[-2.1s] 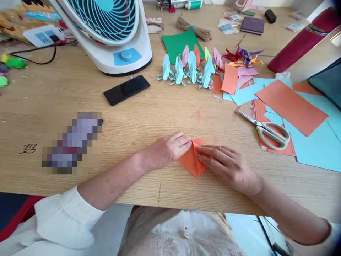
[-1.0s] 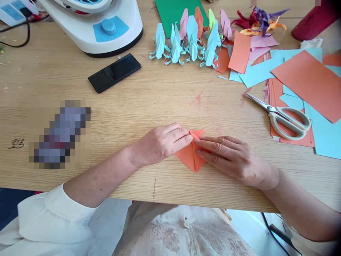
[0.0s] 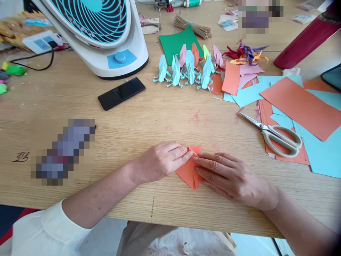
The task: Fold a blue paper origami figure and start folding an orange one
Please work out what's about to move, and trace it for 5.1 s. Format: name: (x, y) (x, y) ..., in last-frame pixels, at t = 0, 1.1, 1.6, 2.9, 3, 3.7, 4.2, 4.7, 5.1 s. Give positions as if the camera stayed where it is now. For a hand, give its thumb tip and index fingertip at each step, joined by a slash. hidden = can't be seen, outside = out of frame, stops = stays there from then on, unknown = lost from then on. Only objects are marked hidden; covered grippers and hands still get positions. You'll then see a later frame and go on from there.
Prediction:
left hand: (183, 158)/(194, 154) (182, 159)/(194, 156) (180, 165)/(192, 157) (178, 165)/(194, 157) (178, 165)/(194, 157) (180, 168)/(195, 160) (179, 170)/(195, 161) (180, 169)/(191, 162) (180, 169)/(192, 162)
right hand: (207, 179)/(196, 171) (210, 180)/(196, 172) (210, 180)/(194, 171) (210, 182)/(195, 174) (210, 183)/(195, 175) (210, 183)/(194, 175) (210, 180)/(196, 171) (206, 169)/(197, 164) (210, 174)/(200, 168)

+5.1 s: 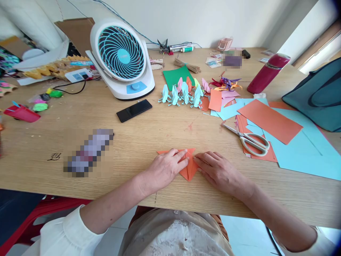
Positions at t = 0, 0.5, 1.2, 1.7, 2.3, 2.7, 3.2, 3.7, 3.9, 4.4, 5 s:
orange folded origami paper: (188, 164) (188, 163) (187, 164) (190, 163) (189, 164) (188, 165) (183, 166) (183, 172) (181, 174) (182, 175) (182, 169)
left hand: (178, 165)/(187, 160) (176, 166)/(188, 160) (177, 166)/(186, 162) (185, 164)/(189, 159) (191, 167)/(191, 156) (189, 171)/(191, 155) (172, 159)/(175, 146) (180, 164)/(171, 155) (177, 161)/(174, 158) (184, 157)/(180, 156) (177, 155)/(175, 154)
right hand: (200, 168)/(193, 164) (207, 172)/(199, 167) (205, 174)/(194, 168) (198, 190)/(187, 184) (197, 169)/(192, 165) (196, 177)/(189, 165) (197, 179)/(193, 178) (192, 175)/(191, 177) (192, 174)/(191, 178) (193, 171)/(187, 169) (192, 166)/(187, 160)

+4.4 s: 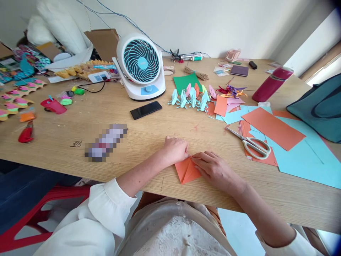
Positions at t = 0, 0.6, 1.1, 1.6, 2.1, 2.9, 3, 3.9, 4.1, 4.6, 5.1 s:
orange folded origami paper: (186, 169) (187, 164) (186, 162) (188, 164) (189, 164) (191, 165) stops
left hand: (189, 154)/(185, 153) (183, 152)/(180, 151) (182, 150)/(181, 145) (184, 156)/(187, 153) (186, 156)/(186, 151) (186, 161)/(190, 161) (185, 162)/(190, 161) (182, 166)/(193, 164) (182, 167)/(192, 165) stops
right hand: (197, 166)/(191, 164) (196, 161)/(191, 156) (197, 160)/(192, 155) (198, 161)/(193, 159) (198, 162)/(193, 158) (199, 161)/(192, 156) (199, 161)/(192, 155) (200, 164)/(191, 162) (201, 166)/(191, 162) (203, 169)/(192, 164) (202, 171)/(191, 164)

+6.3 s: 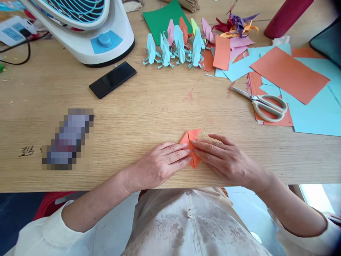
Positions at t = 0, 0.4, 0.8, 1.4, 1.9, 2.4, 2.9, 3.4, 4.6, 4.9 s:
left hand: (180, 166)/(193, 160) (179, 168)/(194, 163) (179, 169)/(194, 164) (179, 170)/(195, 167) (177, 170)/(192, 167) (173, 157)/(188, 149) (177, 165)/(188, 147) (177, 166)/(190, 147) (181, 151)/(188, 138) (180, 147)/(188, 140)
right hand: (207, 161)/(192, 153) (206, 161)/(193, 154) (204, 162)/(192, 154) (204, 167)/(190, 159) (203, 168)/(189, 160) (205, 167)/(191, 159) (204, 168)/(189, 159) (203, 167)/(189, 157) stops

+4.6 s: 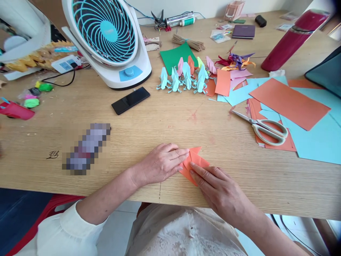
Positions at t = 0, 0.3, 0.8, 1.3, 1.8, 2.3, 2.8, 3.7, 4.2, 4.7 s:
orange folded origami paper: (193, 164) (192, 165) (192, 165) (189, 164) (189, 166) (189, 166) (189, 166) (195, 169) (190, 164) (183, 156)
left hand: (183, 167)/(190, 154) (183, 163)/(190, 157) (185, 165)/(186, 161) (180, 159)/(185, 158) (179, 162)/(184, 161) (173, 168)/(183, 166) (169, 173)/(180, 168) (189, 159)/(189, 158) (196, 154)/(190, 158) (193, 148)/(182, 150)
right hand: (204, 185)/(190, 172) (203, 183)/(190, 174) (196, 168)/(190, 167) (193, 163)/(184, 153) (192, 162)/(186, 155) (192, 163)/(187, 157) (193, 162)/(186, 158) (201, 162)/(202, 154) (198, 157)/(199, 148) (188, 140)/(195, 145)

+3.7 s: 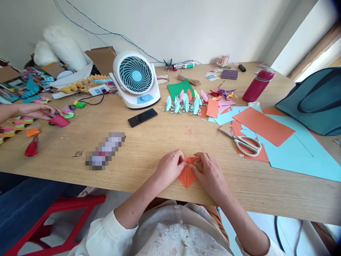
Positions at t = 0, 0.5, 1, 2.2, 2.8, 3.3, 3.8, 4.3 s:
orange folded origami paper: (188, 171) (183, 164) (179, 158) (183, 139) (184, 142) (187, 144) (187, 149) (188, 150)
left hand: (184, 163)/(184, 162) (188, 156)/(184, 160) (186, 152)/(179, 154) (180, 140)/(176, 135) (184, 142)/(181, 142) (185, 144)/(184, 143) (184, 145)/(183, 147) (185, 145)/(185, 146)
right hand: (193, 165)/(194, 159) (189, 158)/(190, 152) (183, 146)/(188, 150) (191, 138)/(192, 144) (189, 139)/(189, 140) (189, 139)/(192, 146) stops

